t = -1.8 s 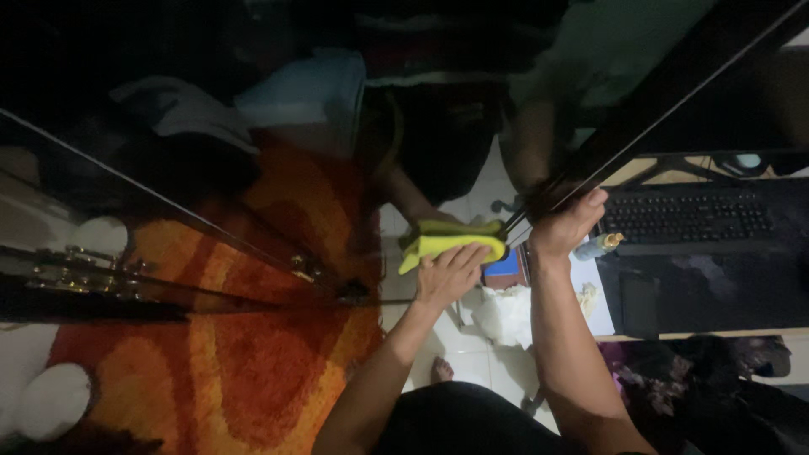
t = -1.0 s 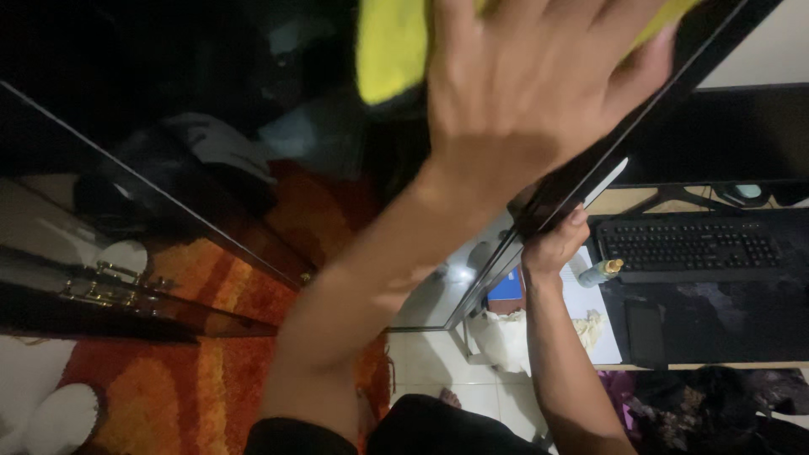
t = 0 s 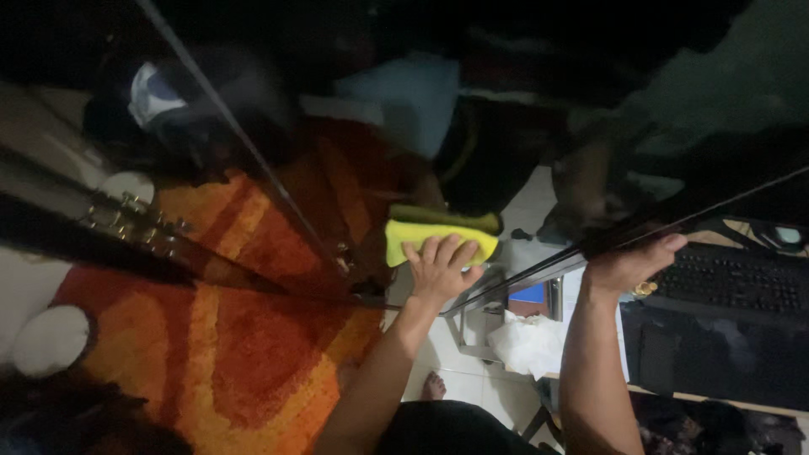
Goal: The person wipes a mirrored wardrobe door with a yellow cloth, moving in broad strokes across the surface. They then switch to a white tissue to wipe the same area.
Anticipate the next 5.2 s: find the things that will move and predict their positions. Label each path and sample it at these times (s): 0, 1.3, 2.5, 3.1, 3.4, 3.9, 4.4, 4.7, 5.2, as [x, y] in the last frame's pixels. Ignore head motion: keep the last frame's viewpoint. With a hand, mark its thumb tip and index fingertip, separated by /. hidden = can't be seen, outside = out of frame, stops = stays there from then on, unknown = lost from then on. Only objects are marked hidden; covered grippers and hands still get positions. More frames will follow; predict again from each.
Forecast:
yellow cloth: [440, 241] [359, 17] [412, 247] [541, 82] [546, 101] [554, 131] [502, 233] [486, 257] [630, 135]
left hand: [477, 258]/[470, 244] [511, 37]/outside [449, 264]/[439, 250] [598, 142]/[624, 83] unknown
right hand: [669, 240]/[630, 218] [676, 247]/[641, 231] [657, 234]/[613, 224] [670, 238]/[617, 220] [674, 246]/[618, 228] [677, 244]/[617, 221] [677, 243]/[613, 233] [679, 241]/[628, 226] [679, 247]/[639, 212]

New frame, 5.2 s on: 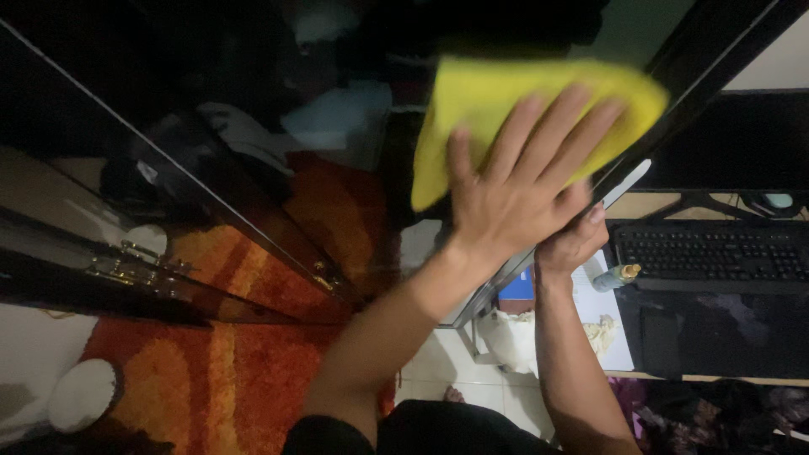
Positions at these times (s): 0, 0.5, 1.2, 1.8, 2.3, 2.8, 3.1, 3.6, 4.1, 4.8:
yellow cloth: [525, 116] [472, 42] [476, 243] [524, 120] outside outside outside [301, 136] [323, 228] [324, 298]
left hand: [571, 168]/[603, 114] [673, 43]/outside [510, 260]/[519, 240] [558, 180]/[607, 136] outside outside outside [357, 169]/[341, 123] [345, 249]/[349, 230] [279, 345]/[305, 312]
right hand: [603, 211]/[569, 186] [606, 219]/[563, 206] [606, 214]/[560, 201] [602, 221]/[569, 201] [599, 226]/[559, 214] [614, 234]/[574, 215] [608, 233]/[562, 219] [572, 216]/[561, 204] [494, 256]/[526, 226] [375, 332]/[359, 304]

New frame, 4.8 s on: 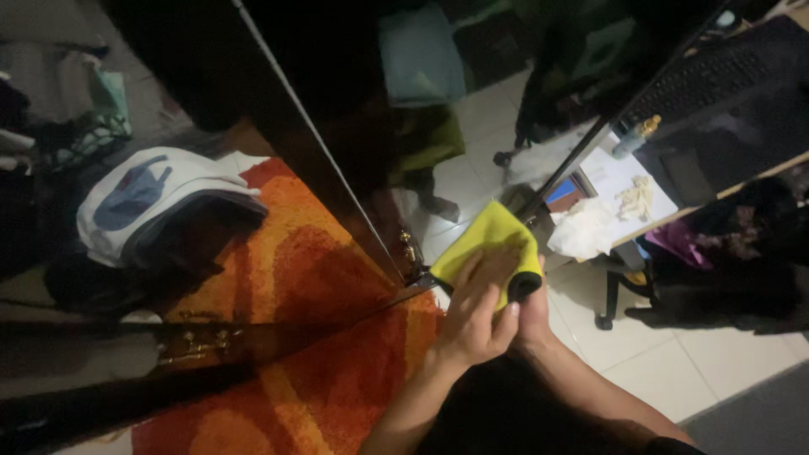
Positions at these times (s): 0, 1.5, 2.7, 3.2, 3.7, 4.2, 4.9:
yellow cloth: [489, 253] [402, 221] [629, 73] [474, 174] [453, 248] [458, 235] [545, 180]
left hand: [514, 303]/[513, 263] [378, 273]/[375, 260] [419, 276]/[417, 272] [417, 274]/[422, 268] [416, 279]/[420, 272] [412, 276]/[416, 271] [404, 278]/[407, 270]
right hand: [539, 259]/[501, 248] [379, 250]/[377, 226] [586, 120]/[658, 67] [433, 218]/[444, 178] [437, 269]/[433, 255] [444, 256]/[443, 238] [515, 199]/[570, 159]

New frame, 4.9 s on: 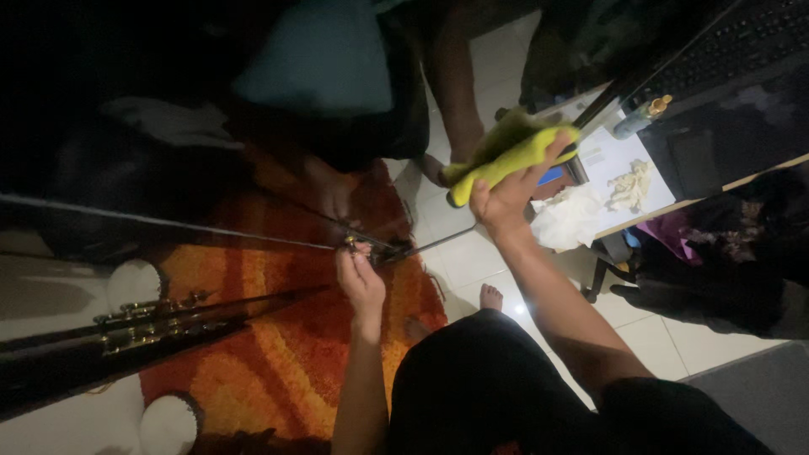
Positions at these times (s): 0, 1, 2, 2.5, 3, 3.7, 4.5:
yellow cloth: [512, 161] [543, 127] [409, 227] [510, 153] [527, 154] [481, 205] [564, 98]
right hand: [478, 179]/[542, 138] [499, 152]/[571, 108] [409, 246]/[388, 236] [473, 178]/[497, 140] [497, 175]/[552, 134] [475, 205]/[494, 190] [508, 146]/[578, 96]

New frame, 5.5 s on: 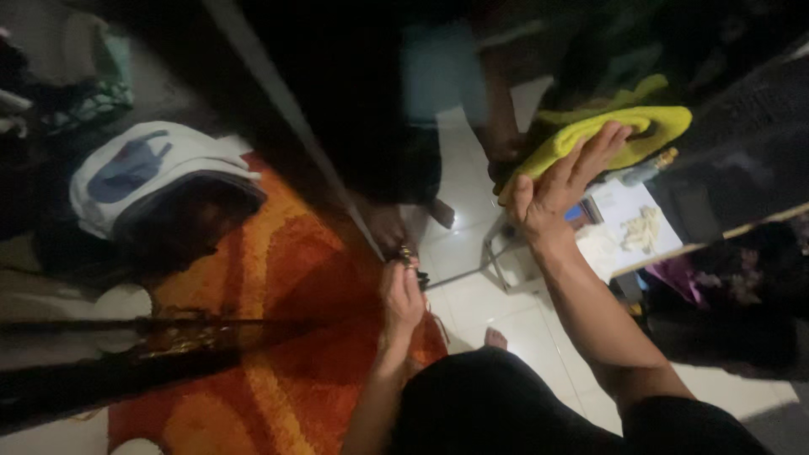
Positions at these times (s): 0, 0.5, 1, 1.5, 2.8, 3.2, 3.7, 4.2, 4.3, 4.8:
yellow cloth: [597, 142] [490, 130] [464, 215] [483, 274] [713, 257] [674, 256] [659, 256] [659, 245] stops
crumpled white tissue: [597, 250] [597, 250] [597, 250] [597, 250] [597, 250] [597, 250] [597, 250] [658, 276] [668, 272] [640, 276]
left hand: [407, 268]/[414, 261] [410, 281]/[405, 263] [359, 287]/[364, 270] [439, 299]/[440, 273] [620, 289]/[614, 257] [668, 279]/[666, 251] [656, 281]/[658, 257] [606, 289]/[590, 268] [606, 291]/[588, 268] [599, 290]/[572, 274]
right hand: [527, 174]/[578, 141] [441, 174]/[472, 122] [499, 213]/[494, 168] [522, 261]/[504, 238] [742, 254]/[732, 246] [703, 252]/[693, 248] [686, 252]/[693, 245] [659, 271]/[661, 256] [643, 277]/[647, 259] [614, 280]/[617, 265]

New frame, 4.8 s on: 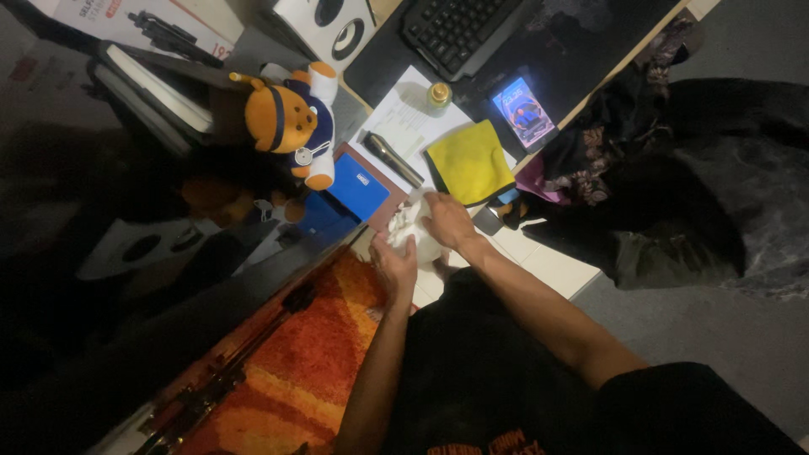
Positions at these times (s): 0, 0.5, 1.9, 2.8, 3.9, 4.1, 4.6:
crumpled white tissue: [415, 230] [422, 240] [171, 442] outside outside outside outside
left hand: [413, 237]/[383, 231] [410, 237]/[404, 228] outside outside outside outside outside
right hand: [423, 221]/[427, 198] [418, 225]/[418, 216] outside/[110, 449] outside outside outside unknown

